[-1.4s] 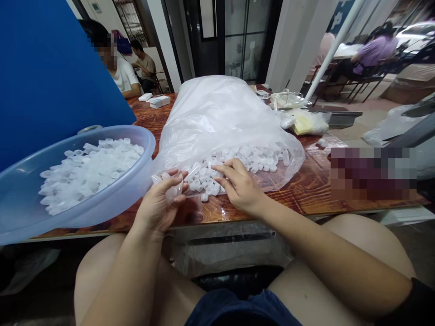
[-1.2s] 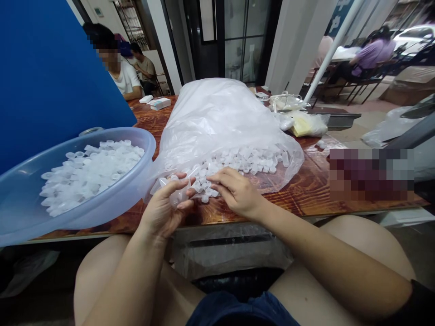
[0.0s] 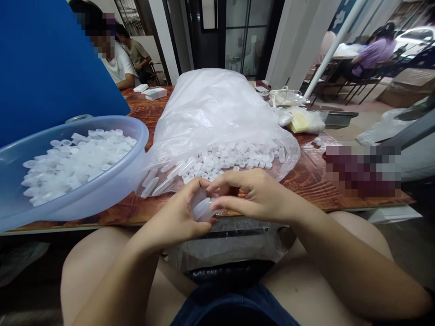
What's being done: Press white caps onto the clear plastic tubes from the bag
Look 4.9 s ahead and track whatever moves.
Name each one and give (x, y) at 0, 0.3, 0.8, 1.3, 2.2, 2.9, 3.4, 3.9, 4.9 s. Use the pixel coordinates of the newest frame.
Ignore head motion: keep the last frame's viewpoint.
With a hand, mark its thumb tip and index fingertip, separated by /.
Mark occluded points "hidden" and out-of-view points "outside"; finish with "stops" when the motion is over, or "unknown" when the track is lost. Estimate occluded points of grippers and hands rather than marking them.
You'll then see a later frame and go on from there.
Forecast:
clear plastic tube: (203, 207) (205, 205) (210, 186) (207, 186) (214, 185) (220, 183) hidden hidden hidden
clear plastic tube: hidden hidden (183, 191) (180, 191) (186, 194) (199, 201) (158, 191) (163, 190) (167, 196)
small white cap: (213, 199) (217, 198) (233, 182) (227, 184) (226, 176) (234, 168) hidden hidden hidden
left hand: (213, 219)/(214, 194) (211, 217)/(212, 192) (205, 191)/(201, 192) (198, 189)/(199, 188) (196, 200)/(210, 193) (220, 197)/(214, 199) (155, 166)/(166, 175) (159, 159)/(179, 180) (136, 174)/(180, 167)
right hand: (215, 205)/(209, 195) (215, 212)/(204, 195) (227, 190)/(220, 182) (221, 192)/(217, 168) (224, 172)/(225, 181) (238, 160)/(223, 169) (200, 253)/(205, 275) (205, 257)/(208, 253) (193, 209)/(193, 204)

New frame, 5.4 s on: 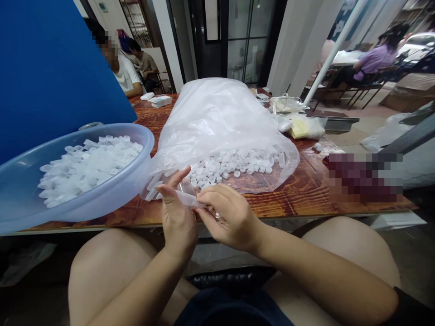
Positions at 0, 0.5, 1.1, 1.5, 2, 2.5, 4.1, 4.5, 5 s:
clear plastic tube: (186, 198) (194, 198) (212, 199) (219, 191) (216, 188) (210, 191) (240, 190) (232, 197) hidden
small white cap: (200, 204) (213, 199) (229, 193) (229, 185) (227, 181) (225, 185) (238, 183) (231, 189) hidden
left hand: (160, 183)/(188, 170) (181, 183)/(212, 180) (208, 198)/(213, 207) (211, 188)/(220, 202) (208, 186)/(214, 201) (209, 196)/(212, 194) (176, 177)/(182, 188) (151, 170)/(161, 174) (164, 187)/(175, 173)
right hand: (203, 208)/(196, 208) (209, 205)/(191, 196) (230, 204)/(221, 190) (230, 171)/(225, 160) (229, 191)/(222, 162) (223, 183)/(227, 192) (240, 166)/(234, 188) (225, 181)/(228, 192) (201, 257)/(212, 255)

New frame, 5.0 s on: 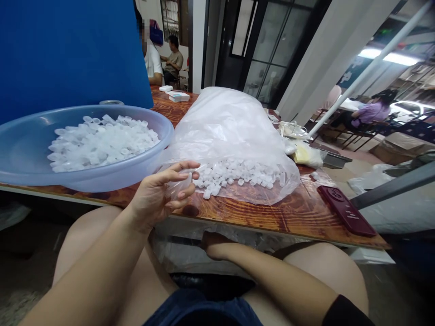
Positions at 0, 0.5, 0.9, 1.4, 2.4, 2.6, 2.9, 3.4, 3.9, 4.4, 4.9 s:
clear plastic tube: hidden hidden hidden (196, 198) (207, 186) (206, 186) (211, 188) (209, 188) stops
clear plastic tube: hidden hidden hidden (208, 197) (202, 200) (201, 201) (201, 201) stops
small white cap: hidden hidden hidden (234, 181) (219, 190) (219, 191) (221, 192) (221, 193) (219, 193) (220, 193) (216, 192)
left hand: (187, 177)/(197, 167) (195, 189)/(211, 178) (204, 191)/(215, 173) (209, 188)/(209, 171) (214, 180)/(200, 176) (212, 180)/(200, 176) (210, 180)/(200, 175) (209, 180)/(201, 175) (209, 182)/(201, 176) (207, 181)/(200, 176) (205, 179)/(198, 175)

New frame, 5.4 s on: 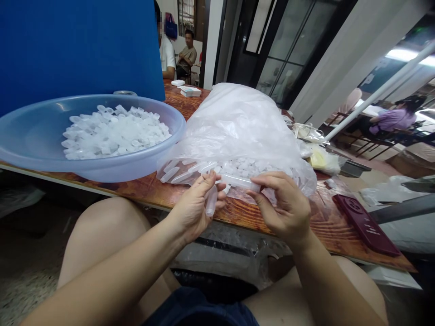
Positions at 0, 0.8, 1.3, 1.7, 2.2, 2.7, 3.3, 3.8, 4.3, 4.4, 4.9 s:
clear plastic tube: (237, 182) (237, 198) (243, 198) (250, 196) hidden hidden hidden hidden hidden hidden hidden
clear plastic tube: (211, 201) (209, 215) (203, 199) (198, 187) (193, 173) (187, 172) (200, 178) (203, 178) (214, 180) (214, 179) (223, 186)
small white cap: (256, 187) (254, 200) (260, 196) (264, 188) hidden hidden hidden hidden hidden hidden hidden
small white cap: hidden hidden hidden hidden hidden hidden hidden (230, 186) (233, 187) (231, 187) (239, 193)
left hand: (216, 173)/(217, 178) (227, 185)/(228, 204) (233, 192)/(225, 206) (240, 196)/(235, 211) (194, 168)/(213, 157) (193, 193)/(215, 154) (213, 175)/(217, 189) (221, 177)/(228, 182) (225, 178)/(214, 176) (226, 177)/(216, 177) (231, 181)/(224, 185)
right hand: (253, 191)/(252, 183) (257, 208)/(250, 192) (253, 201)/(251, 194) (265, 189)/(258, 187) (198, 259)/(203, 278) (215, 241)/(212, 235) (216, 204)/(208, 196) (231, 190)/(223, 183) (234, 195)/(236, 190) (236, 195)/(233, 191) (242, 186)/(240, 176)

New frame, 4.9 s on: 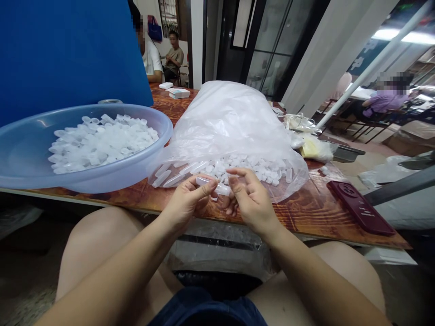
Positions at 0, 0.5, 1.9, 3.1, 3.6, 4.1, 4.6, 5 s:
clear plastic tube: (211, 185) (207, 183) (228, 193) hidden hidden hidden hidden hidden
clear plastic tube: hidden hidden hidden (184, 177) (189, 176) (202, 186) (206, 188) (206, 189)
small white cap: (227, 190) (220, 186) (245, 188) hidden hidden hidden hidden hidden
small white cap: hidden hidden hidden (211, 197) (215, 198) (220, 192) stops
left hand: (217, 179)/(213, 184) (216, 179)/(214, 182) (219, 202)/(213, 209) (194, 173)/(195, 163) (202, 175)/(203, 171) (210, 184)/(202, 183) (218, 188)/(210, 186) (221, 192)/(213, 187)
right hand: (229, 183)/(228, 173) (228, 192)/(225, 184) (245, 185)/(238, 184) (200, 256)/(203, 250) (217, 201)/(214, 197) (223, 196)/(222, 192) (227, 197)/(221, 192) (224, 194)/(223, 193)

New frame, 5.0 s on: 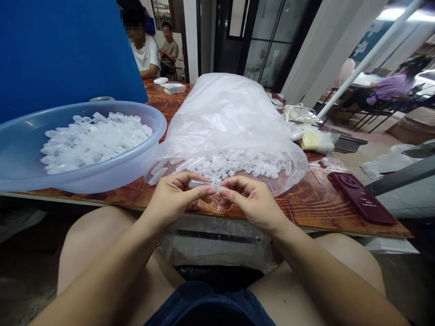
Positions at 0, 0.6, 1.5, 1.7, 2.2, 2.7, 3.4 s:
clear plastic tube: (200, 186) (205, 187) (213, 191) (212, 191) (223, 194) (225, 192) (235, 197)
small white cap: (217, 188) (223, 191) (229, 194) (231, 192) (239, 187) (238, 187) (245, 181)
left hand: (216, 188)/(209, 183) (217, 188)/(210, 188) (220, 188)/(213, 190) (221, 190)/(215, 188) (216, 187)/(209, 213) (220, 196)/(211, 207) (232, 194)/(232, 218)
right hand: (219, 190)/(219, 188) (222, 193)/(221, 189) (226, 199)/(221, 193) (227, 196)/(225, 196) (236, 187)/(232, 190) (237, 180)/(237, 194) (239, 175)/(224, 187)

